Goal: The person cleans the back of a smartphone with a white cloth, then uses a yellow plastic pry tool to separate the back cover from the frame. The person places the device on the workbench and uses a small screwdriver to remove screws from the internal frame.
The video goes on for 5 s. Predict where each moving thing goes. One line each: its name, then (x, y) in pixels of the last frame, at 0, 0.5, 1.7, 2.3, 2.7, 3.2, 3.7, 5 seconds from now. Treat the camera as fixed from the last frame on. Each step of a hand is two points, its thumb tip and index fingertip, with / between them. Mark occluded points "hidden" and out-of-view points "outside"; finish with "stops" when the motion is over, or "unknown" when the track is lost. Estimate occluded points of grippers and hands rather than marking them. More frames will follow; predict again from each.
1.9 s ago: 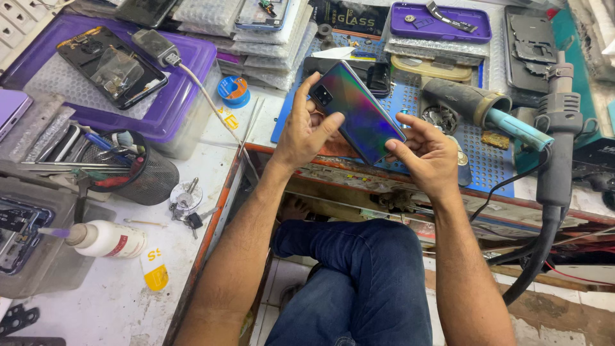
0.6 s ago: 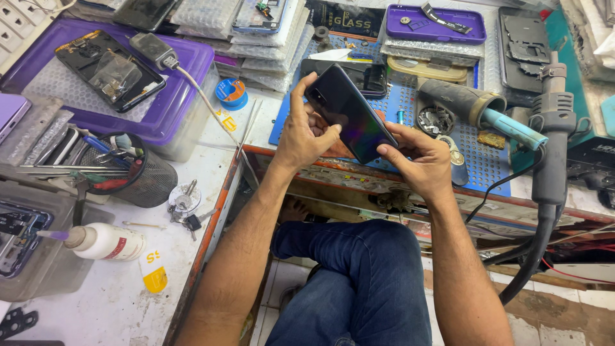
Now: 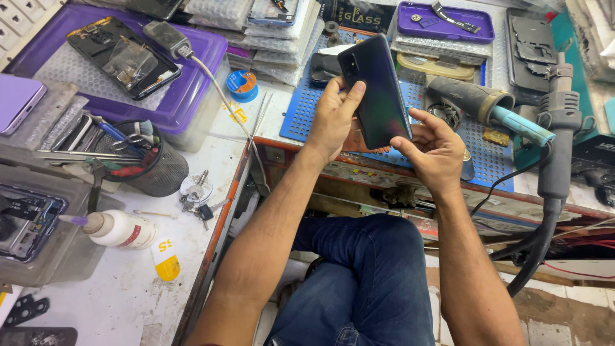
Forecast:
iridescent dark smartphone: (376, 92) (344, 94) (367, 85) (369, 94) (355, 101) (346, 92) (344, 98) (341, 99)
left hand: (359, 84)/(363, 78) (335, 77)/(353, 83) (352, 99)/(348, 62) (363, 104)/(333, 59) (361, 100)/(347, 66) (352, 90)/(372, 84) (343, 85)/(358, 74) (337, 83)/(357, 72)
right hand: (396, 141)/(412, 111) (401, 143)/(413, 119) (384, 123)/(370, 108) (396, 125)/(378, 117) (349, 152)/(360, 115) (332, 116)/(325, 101) (417, 59)/(442, 56) (426, 52)/(434, 58)

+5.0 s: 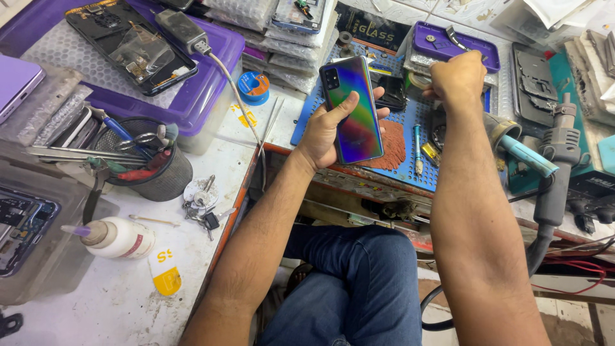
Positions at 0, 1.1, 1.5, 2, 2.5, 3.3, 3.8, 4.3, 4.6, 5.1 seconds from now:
left hand: (352, 94)/(370, 84) (353, 95)/(370, 84) (359, 100)/(371, 98) (356, 101)/(364, 97) (355, 102)/(363, 100) (364, 105)/(354, 86) (363, 105)/(351, 86) (366, 108)/(352, 86) stops
right hand: (432, 70)/(438, 77) (413, 88)/(429, 81) (412, 85)/(421, 84) (410, 84)/(423, 79) (420, 75)/(426, 75) (393, 166)/(399, 156) (392, 167)/(399, 157) (389, 167)/(397, 159) (390, 167)/(394, 157) (389, 164)/(390, 153)

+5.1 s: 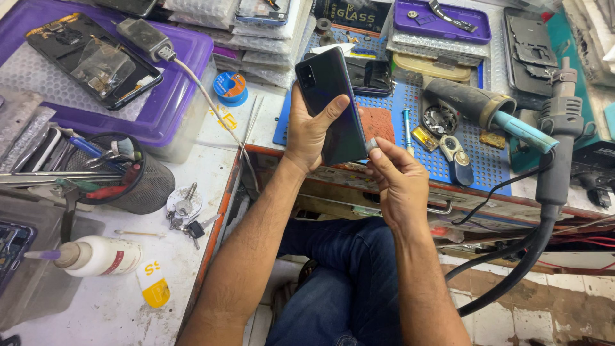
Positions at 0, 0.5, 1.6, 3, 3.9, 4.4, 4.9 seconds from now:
iridescent dark smartphone: (332, 107) (337, 107) (332, 104) (341, 108) (345, 110) (345, 111) (352, 115)
yellow and white plastic pry card: (153, 284) (153, 284) (153, 284) (167, 304) (389, 155) (387, 155) (385, 143)
small thin metal blade: (371, 146) (371, 145) (372, 144) (377, 150) (379, 158) (377, 161) (377, 168)
left hand: (345, 99)/(328, 74) (348, 100)/(304, 60) (337, 92)/(296, 65) (341, 102)/(306, 65) (355, 109)/(311, 61) (359, 110)/(314, 59) (364, 116)/(327, 58)
right hand: (376, 154)/(377, 142) (379, 150)/(375, 139) (395, 145)/(389, 130) (191, 321)/(175, 318) (390, 141)/(385, 134) (390, 143)/(386, 130) (382, 124)/(380, 122)

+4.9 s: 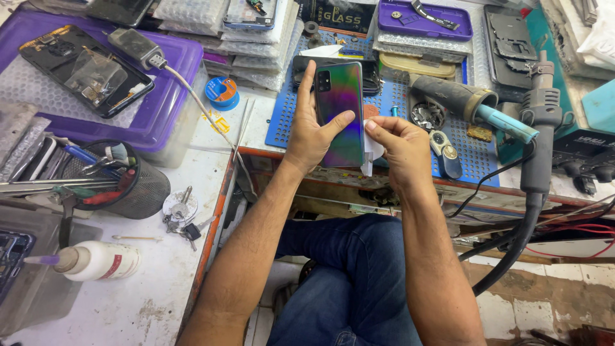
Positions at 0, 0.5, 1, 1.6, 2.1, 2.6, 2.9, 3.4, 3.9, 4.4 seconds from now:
iridescent dark smartphone: (340, 114) (339, 114) (332, 110) (324, 103) (325, 105) (328, 107) (334, 111) (337, 113) (342, 116) (345, 121)
yellow and white plastic pry card: (374, 140) (371, 106) (358, 89) (342, 76) (348, 81) (355, 87) (364, 93) (363, 90) (370, 81) (377, 80)
small thin metal blade: (367, 165) (367, 165) (367, 152) (386, 133) hidden hidden hidden hidden hidden hidden
left hand: (352, 115)/(313, 60) (350, 115)/(315, 64) (338, 106)/(298, 66) (326, 97)/(285, 68) (328, 100)/(289, 65) (335, 102)/(293, 61) (345, 101)/(300, 59) (348, 104)/(311, 59) (354, 108)/(318, 60) (356, 115)/(326, 64)
right hand: (370, 123)/(369, 121) (371, 90)/(371, 88) (376, 79)/(371, 77) (389, 137)/(389, 132) (402, 62)/(396, 61) (384, 58)/(384, 50) (362, 85)/(358, 81) (368, 80)/(365, 78) (372, 71)/(370, 70) (374, 71)/(374, 68)

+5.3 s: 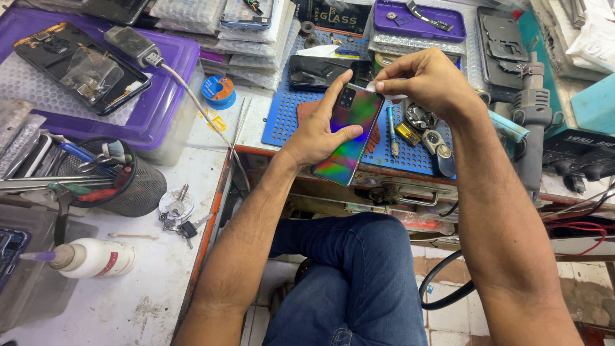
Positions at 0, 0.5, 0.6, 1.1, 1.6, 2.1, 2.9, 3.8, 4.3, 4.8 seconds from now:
yellow and white plastic pry card: (381, 89) (383, 85) (384, 84) (377, 90) (373, 96) (379, 92) (381, 90) (367, 85) (377, 89) (372, 117)
left hand: (361, 132)/(350, 73) (356, 126)/(340, 69) (358, 122)/(338, 65) (353, 119)/(332, 64) (350, 118)/(328, 65) (353, 121)/(335, 67) (359, 134)/(345, 78) (359, 141)/(356, 88) (352, 130)/(339, 71) (344, 112)/(330, 64)
right hand: (379, 89)/(377, 83) (380, 78)/(378, 76) (380, 76)/(378, 74) (375, 82)/(373, 80) (372, 89)/(371, 83) (375, 83)/(372, 79) (374, 92)/(372, 88) (354, 91)/(354, 88) (372, 88)/(369, 83) (367, 109)/(366, 108)

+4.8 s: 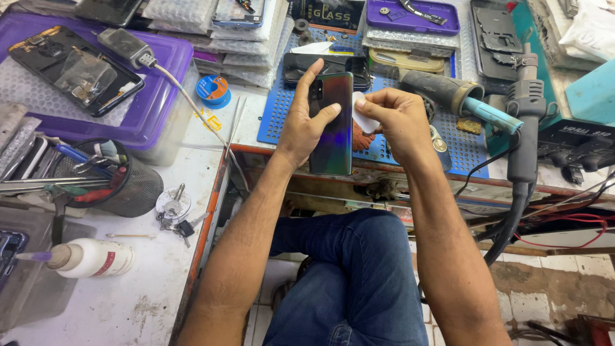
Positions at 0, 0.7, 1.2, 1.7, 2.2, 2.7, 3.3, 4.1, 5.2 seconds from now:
iridescent dark smartphone: (332, 123) (331, 126) (329, 121) (327, 117) (320, 111) (306, 107) (301, 104) (299, 104) (357, 96)
yellow and white plastic pry card: (365, 112) (360, 136) (363, 159) (362, 165) (360, 158) (341, 158) (332, 159) (298, 178) hidden
left hand: (337, 108)/(321, 60) (354, 101)/(319, 75) (351, 97)/(314, 73) (343, 90)/(304, 73) (321, 87)/(319, 76) (308, 92)/(331, 95) (304, 91)/(325, 90) (299, 91)/(321, 89) (351, 84)/(335, 76)
right hand: (360, 104)/(359, 104) (360, 128)/(356, 126) (364, 153)/(361, 151) (367, 161)/(368, 160) (364, 154)/(364, 150) (347, 151)/(340, 160) (334, 153)/(328, 158) (303, 168)/(298, 173) (367, 124)/(374, 114)

